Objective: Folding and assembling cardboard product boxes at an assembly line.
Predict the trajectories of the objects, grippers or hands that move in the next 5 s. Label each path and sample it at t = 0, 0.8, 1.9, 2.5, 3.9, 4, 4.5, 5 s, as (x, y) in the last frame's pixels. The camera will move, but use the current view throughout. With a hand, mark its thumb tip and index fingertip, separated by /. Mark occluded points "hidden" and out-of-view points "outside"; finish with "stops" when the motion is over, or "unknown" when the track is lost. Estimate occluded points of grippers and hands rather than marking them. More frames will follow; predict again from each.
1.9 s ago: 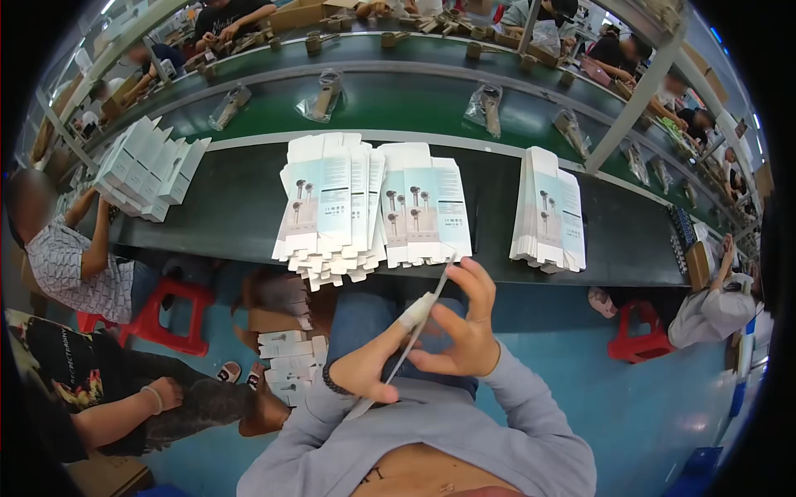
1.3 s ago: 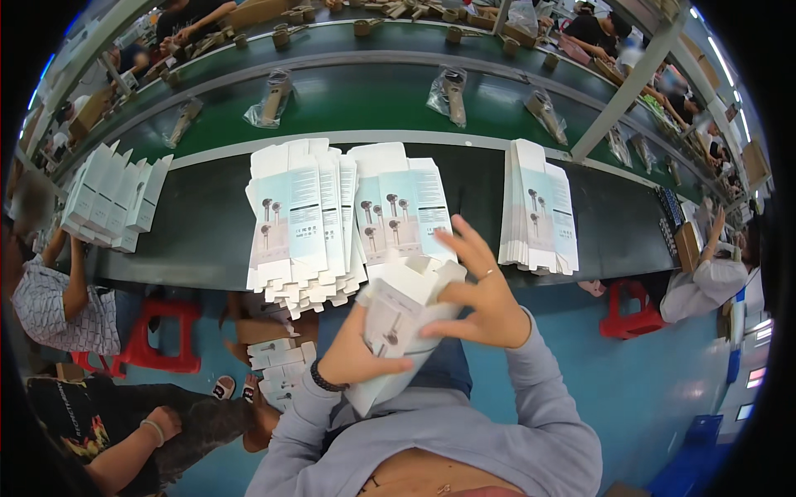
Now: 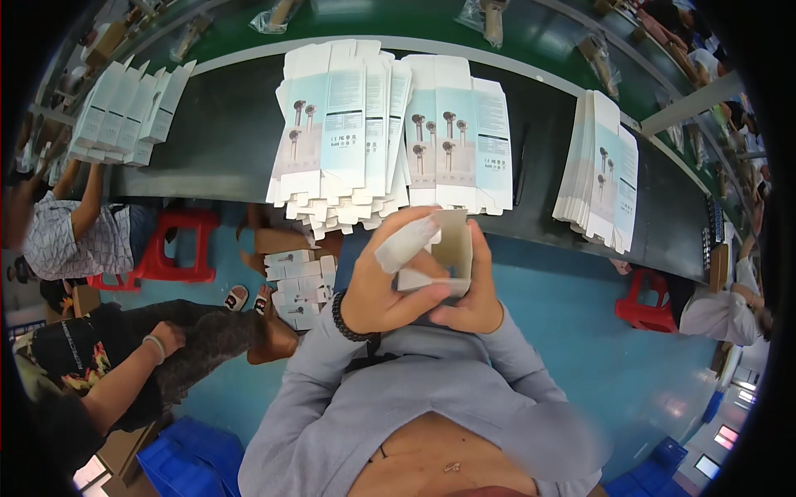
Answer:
white and teal product box: (435, 255) (413, 268) (270, 210) (169, 114) (158, 109) stops
white and teal product box: (323, 124) (323, 124) (323, 124) (323, 124) (449, 283) (452, 276) (439, 254) (454, 249)
left hand: (446, 299)/(438, 224) (461, 355)/(414, 302) (231, 330)/(137, 261) (180, 132)/(144, 149) (458, 353)/(463, 234) (461, 342)/(467, 236) (456, 291)/(423, 199) (408, 321)/(429, 233)
right hand: (419, 309)/(456, 222) (434, 277)/(452, 271) (486, 277)/(536, 189) (373, 247)/(356, 191) (438, 292)/(462, 247) (441, 301)/(471, 232) (468, 280)/(494, 233) (464, 277)/(460, 236)

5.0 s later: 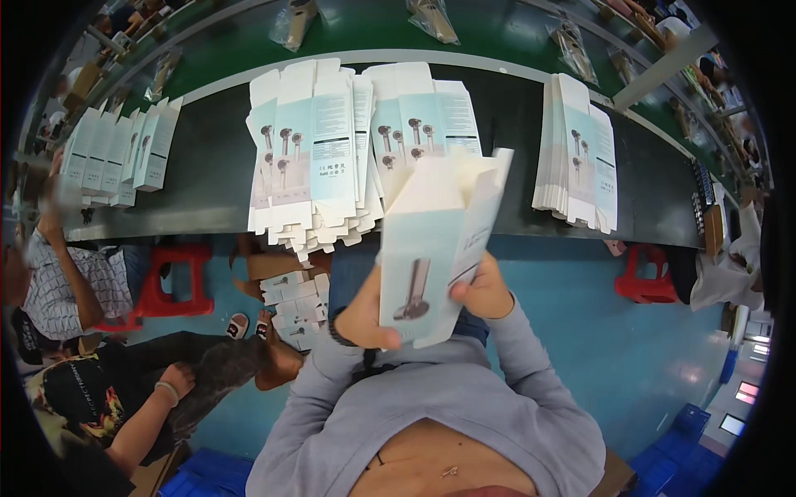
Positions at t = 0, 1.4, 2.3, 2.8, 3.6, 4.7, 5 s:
white and teal product box: (433, 255) (414, 284) (366, 295) (111, 180) (131, 146) stops
white and teal product box: (305, 147) (305, 147) (305, 147) (305, 147) (305, 147) (418, 174) (486, 234)
left hand: (393, 330)/(406, 242) (432, 298)/(403, 259) (389, 356)/(328, 239) (68, 231)/(59, 232) (133, 173)/(103, 181) (375, 277)/(370, 155) (434, 355)/(429, 242)
right hand: (446, 280)/(438, 241) (441, 293)/(442, 261) (421, 401)/(402, 262) (389, 254)/(377, 201) (350, 253)/(331, 213) (537, 232)/(484, 192) (504, 303)/(520, 223)

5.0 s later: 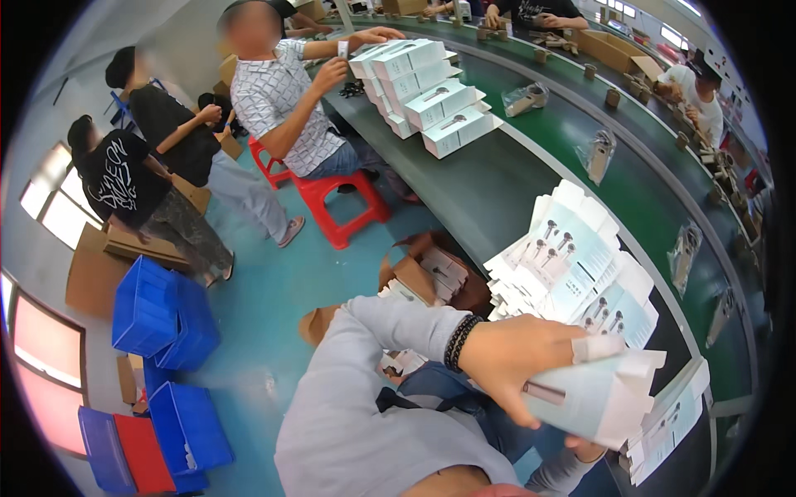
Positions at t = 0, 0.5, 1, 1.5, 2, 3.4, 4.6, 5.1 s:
white and teal product box: (595, 395) (575, 403) (578, 409) (574, 387) (569, 398) (559, 396) (443, 111) (459, 112)
white and teal product box: hidden hidden hidden hidden (571, 248) (571, 248) (571, 248) (587, 267)
left hand: (534, 416)/(612, 347) (574, 401)/(591, 359) (585, 377)/(596, 367) (546, 404)/(596, 365) (550, 424)/(593, 371) (528, 458)/(593, 372) (423, 116)/(402, 103) (494, 182)/(460, 128)
right hand: (573, 436)/(621, 400) (587, 416)/(613, 412) (596, 412)/(608, 412) (605, 396)/(631, 386) (555, 418)/(599, 386) (562, 404)/(582, 389) (524, 330)/(553, 296) (559, 324)/(575, 305)

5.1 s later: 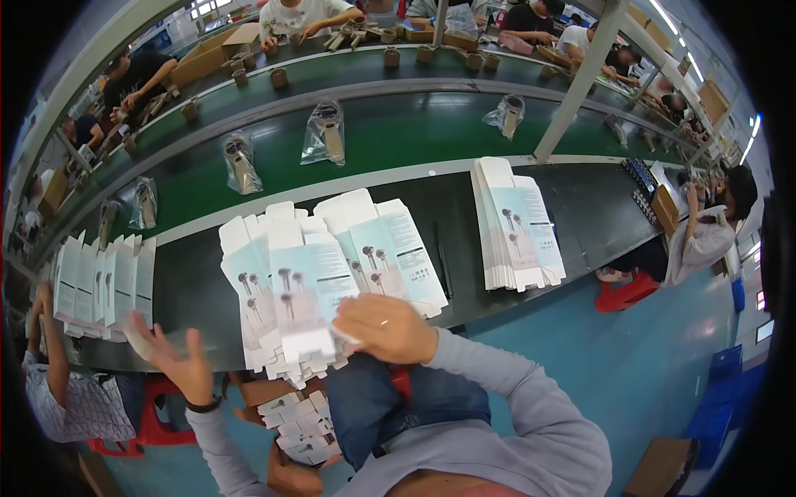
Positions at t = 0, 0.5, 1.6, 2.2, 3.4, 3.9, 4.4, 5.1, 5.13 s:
white and teal product box: (124, 283) (124, 283) (124, 283) (116, 280) (111, 282) (98, 289) stops
white and teal product box: (311, 288) (380, 412) (366, 386) (395, 353) (399, 335) (384, 359) (374, 356) (413, 370) (412, 369)
left hand: (187, 330)/(126, 327) (388, 436)/(374, 393) (380, 398)/(329, 360) (123, 300)/(94, 299) (108, 301)/(93, 300) (341, 422)/(310, 349) (415, 403)/(351, 342) (425, 391)/(411, 350) (421, 387)/(406, 350)
right hand: (353, 347)/(343, 323) (453, 473)/(395, 427) (390, 389)/(398, 341) (415, 338)/(426, 304) (423, 326)/(438, 294) (398, 358)/(407, 312) (423, 396)/(427, 300) (418, 399)/(413, 339) (420, 393)/(413, 339)

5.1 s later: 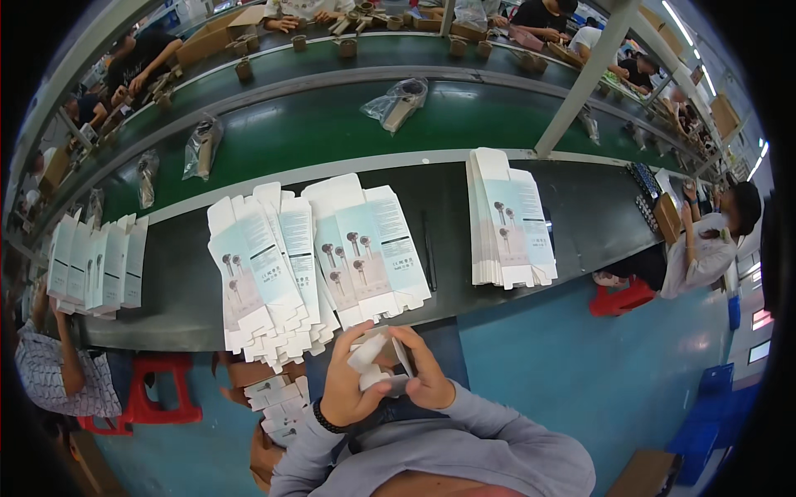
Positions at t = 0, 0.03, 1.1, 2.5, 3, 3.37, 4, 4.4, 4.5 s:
white and teal product box: (387, 363) (386, 362) (355, 385) (110, 268) stops
white and teal product box: (252, 267) (252, 267) (252, 267) (268, 276) (298, 292) (349, 351) (369, 355) (412, 351) (396, 355)
left hand: (397, 385)/(385, 343) (393, 381)/(379, 341) (402, 421)/(341, 373) (116, 300)/(73, 303) (298, 370)/(213, 335) (358, 423)/(308, 323) (359, 350)/(304, 315) (383, 410)/(369, 310) (405, 421)/(374, 314)
right hand: (391, 393)/(390, 331) (393, 387)/(390, 331) (359, 376)/(357, 349) (324, 348)/(307, 331) (386, 308)/(383, 301) (409, 423)/(382, 351) (387, 348)/(399, 318) (429, 330)/(426, 289) (418, 333)/(412, 292)

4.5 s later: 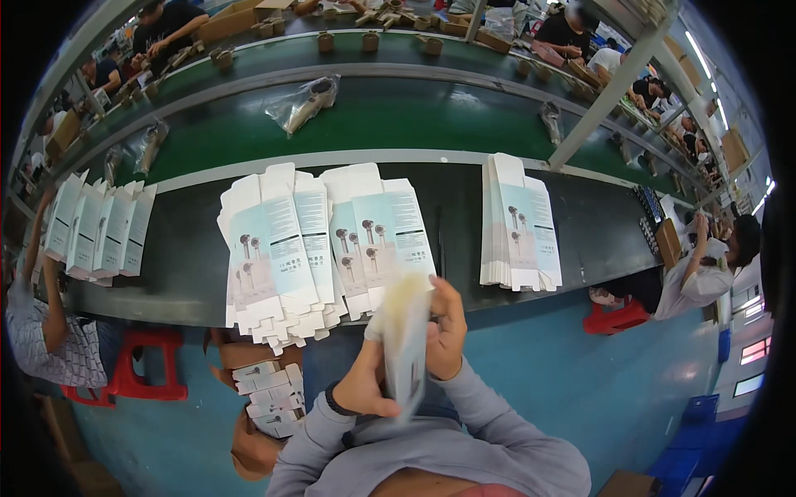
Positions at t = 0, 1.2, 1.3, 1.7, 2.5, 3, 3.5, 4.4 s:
white and teal product box: (405, 345) (392, 354) (393, 354) (383, 357) (340, 360) (90, 252) (89, 230) (90, 236)
white and teal product box: (267, 248) (267, 248) (267, 248) (267, 248) (267, 248) (267, 248) (286, 251) (313, 347)
left hand: (411, 413)/(387, 303) (396, 367)/(371, 330) (398, 366)/(379, 330) (404, 372)/(371, 343) (373, 405)/(324, 319) (83, 292)/(51, 295) (95, 251)/(74, 272) (321, 392)/(313, 341)
right hand: (431, 325)/(427, 285) (422, 362)/(419, 327) (428, 368)/(423, 333) (420, 363)/(408, 339) (361, 402)/(363, 321) (329, 342)/(311, 290) (331, 336)/(317, 304) (398, 428)/(357, 368)

